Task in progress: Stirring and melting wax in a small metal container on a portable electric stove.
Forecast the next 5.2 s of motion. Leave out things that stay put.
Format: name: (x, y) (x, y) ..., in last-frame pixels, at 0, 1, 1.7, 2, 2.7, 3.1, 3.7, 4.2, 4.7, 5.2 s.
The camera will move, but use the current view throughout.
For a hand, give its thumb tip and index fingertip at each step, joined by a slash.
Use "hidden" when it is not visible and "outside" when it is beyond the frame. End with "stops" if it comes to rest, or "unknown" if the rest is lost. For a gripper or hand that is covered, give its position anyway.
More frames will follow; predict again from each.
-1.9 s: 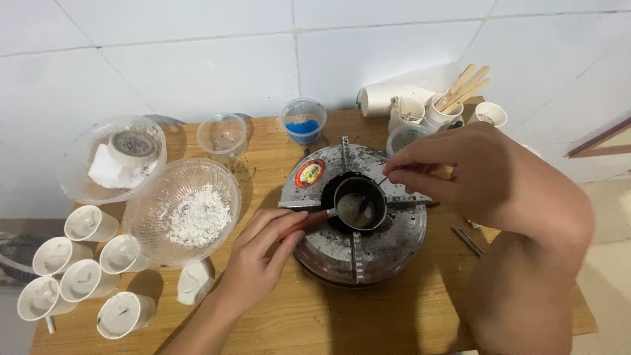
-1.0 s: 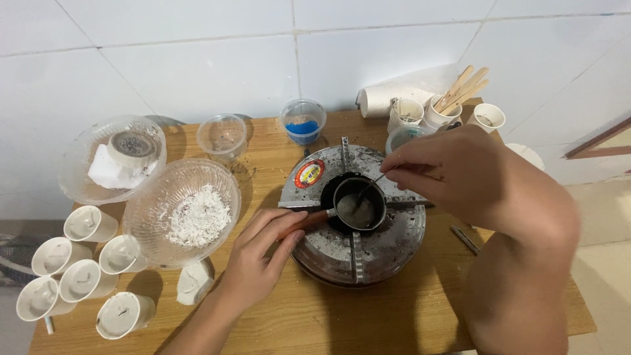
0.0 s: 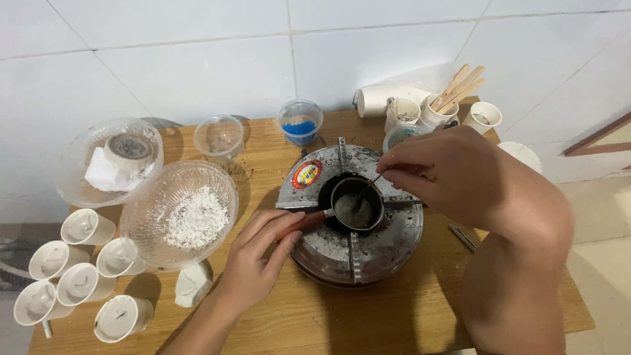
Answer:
small metal spoon: (373, 182) (373, 183) (373, 188) (373, 192) (370, 197) (371, 197) (370, 198) (370, 194) (370, 200) (375, 194)
right hand: (390, 172)/(384, 180) (390, 171)/(383, 182) (390, 180)/(382, 187) (390, 186)/(379, 191) (387, 196)/(373, 198) (385, 197)/(377, 199) (388, 192)/(378, 203) (388, 192)/(374, 194) (387, 199)/(374, 201) (387, 191)/(387, 201)

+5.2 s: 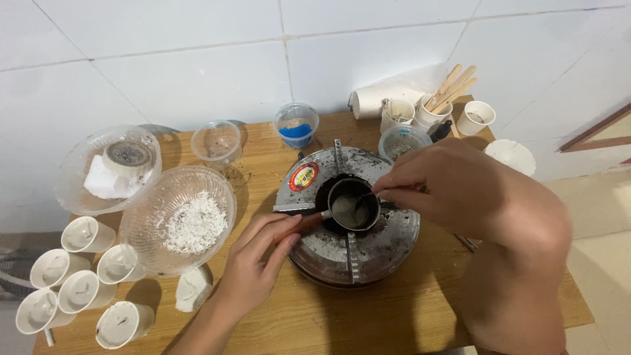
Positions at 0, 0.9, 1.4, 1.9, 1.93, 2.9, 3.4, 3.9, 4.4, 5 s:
small metal spoon: (370, 194) (358, 195) (359, 197) (364, 199) (366, 197) (372, 185) (371, 183) (371, 188) (373, 180) (371, 183)
right hand: (382, 191)/(382, 201) (372, 198)/(356, 199) (376, 199)/(361, 207) (385, 206)/(369, 206) (386, 203)/(373, 204) (395, 194)/(383, 183) (396, 183)/(382, 175) (393, 191)/(380, 184) (394, 182)/(384, 178) (394, 184)/(380, 179)

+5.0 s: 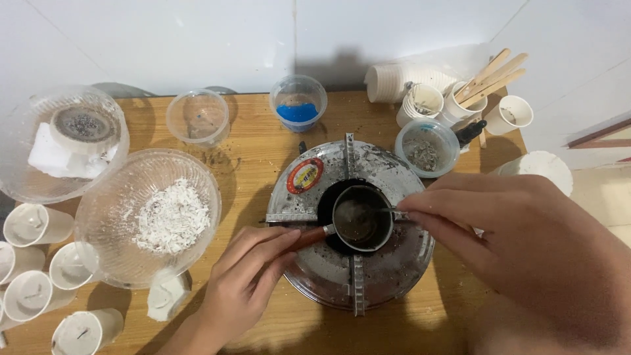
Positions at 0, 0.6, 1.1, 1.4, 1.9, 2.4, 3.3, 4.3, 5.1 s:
small metal spoon: (392, 210) (395, 211) (379, 204) (382, 221) (384, 210) (382, 210) (353, 229) (375, 233) (385, 217)
right hand: (422, 218)/(404, 205) (411, 213)/(403, 215) (403, 209)/(388, 205) (402, 224)/(392, 227) (409, 217)/(406, 220) (407, 213)/(390, 210) (361, 230)/(368, 226) (385, 237)/(426, 248) (399, 218)/(435, 231)

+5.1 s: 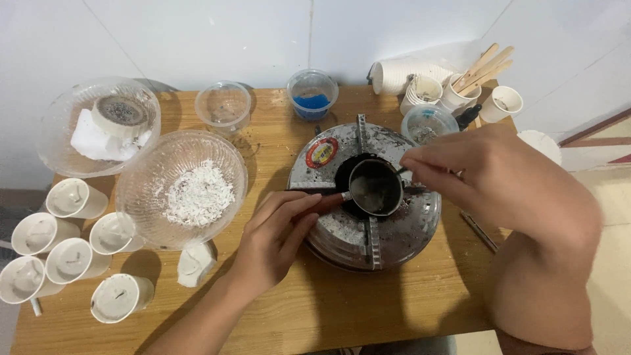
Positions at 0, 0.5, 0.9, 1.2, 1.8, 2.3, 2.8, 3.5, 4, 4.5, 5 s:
small metal spoon: (398, 172) (387, 185) (409, 178) (425, 194) (455, 242) (429, 202) (401, 190) (413, 194) (429, 186) (416, 189) (410, 178)
left hand: (312, 217)/(317, 196) (312, 216)/(316, 195) (308, 215)/(315, 195) (313, 220)/(320, 199) (316, 228)/(326, 208) (316, 217)/(323, 196) (299, 212)/(311, 192) (315, 216)/(323, 196) (314, 215)/(322, 192) stops
right hand: (411, 169)/(441, 181) (399, 193)/(403, 202) (433, 186)/(416, 173) (466, 223)/(457, 203) (497, 263)/(480, 248) (451, 216)/(449, 207) (431, 194)/(425, 194) (429, 201)/(413, 190) (448, 201)/(439, 187) (442, 206)/(432, 195) (433, 202)/(421, 188)

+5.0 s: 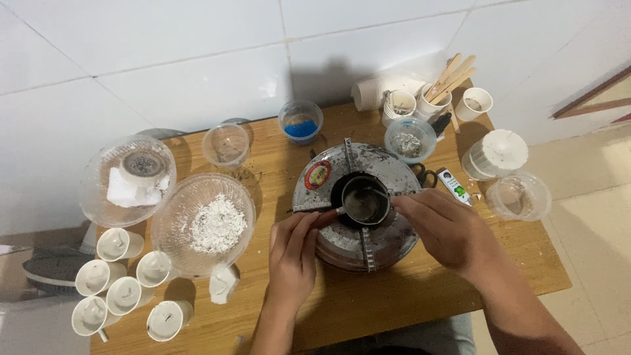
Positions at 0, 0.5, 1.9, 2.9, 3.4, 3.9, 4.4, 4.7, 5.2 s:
small metal spoon: (385, 196) (387, 197) (384, 203) (440, 154) (438, 150) (437, 154) (412, 193) (395, 198) (394, 200)
right hand: (406, 214)/(395, 205) (411, 215)/(405, 205) (423, 196)/(412, 198) (501, 153)/(486, 154) (463, 170)/(463, 158) (471, 180)/(465, 168) (455, 205)/(445, 198) (429, 210)/(421, 202) (423, 211)/(418, 200)

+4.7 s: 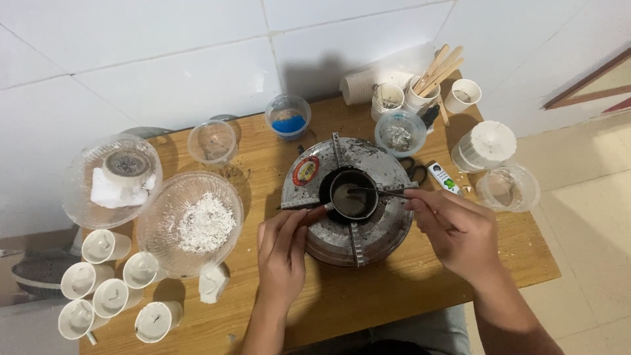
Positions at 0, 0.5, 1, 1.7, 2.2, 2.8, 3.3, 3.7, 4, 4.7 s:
small metal spoon: (385, 193) (383, 195) (376, 203) (394, 191) (399, 188) (250, 103) (235, 138) (231, 143) stops
left hand: (298, 230)/(302, 212) (300, 230)/(304, 211) (298, 230)/(304, 212) (300, 230)/(303, 212) (290, 233)/(292, 217) (285, 241)/(288, 228) (291, 236)/(291, 225) (290, 241)/(293, 224) (299, 238)/(302, 220) (310, 229)/(312, 214)
right hand: (416, 205)/(408, 196) (409, 205)/(404, 194) (400, 217)/(395, 207) (416, 213)/(416, 204) (426, 214)/(418, 207) (230, 119)/(226, 122) (209, 154)/(218, 155) (383, 254)/(361, 212) (507, 247)/(491, 253) (451, 259)/(442, 255)

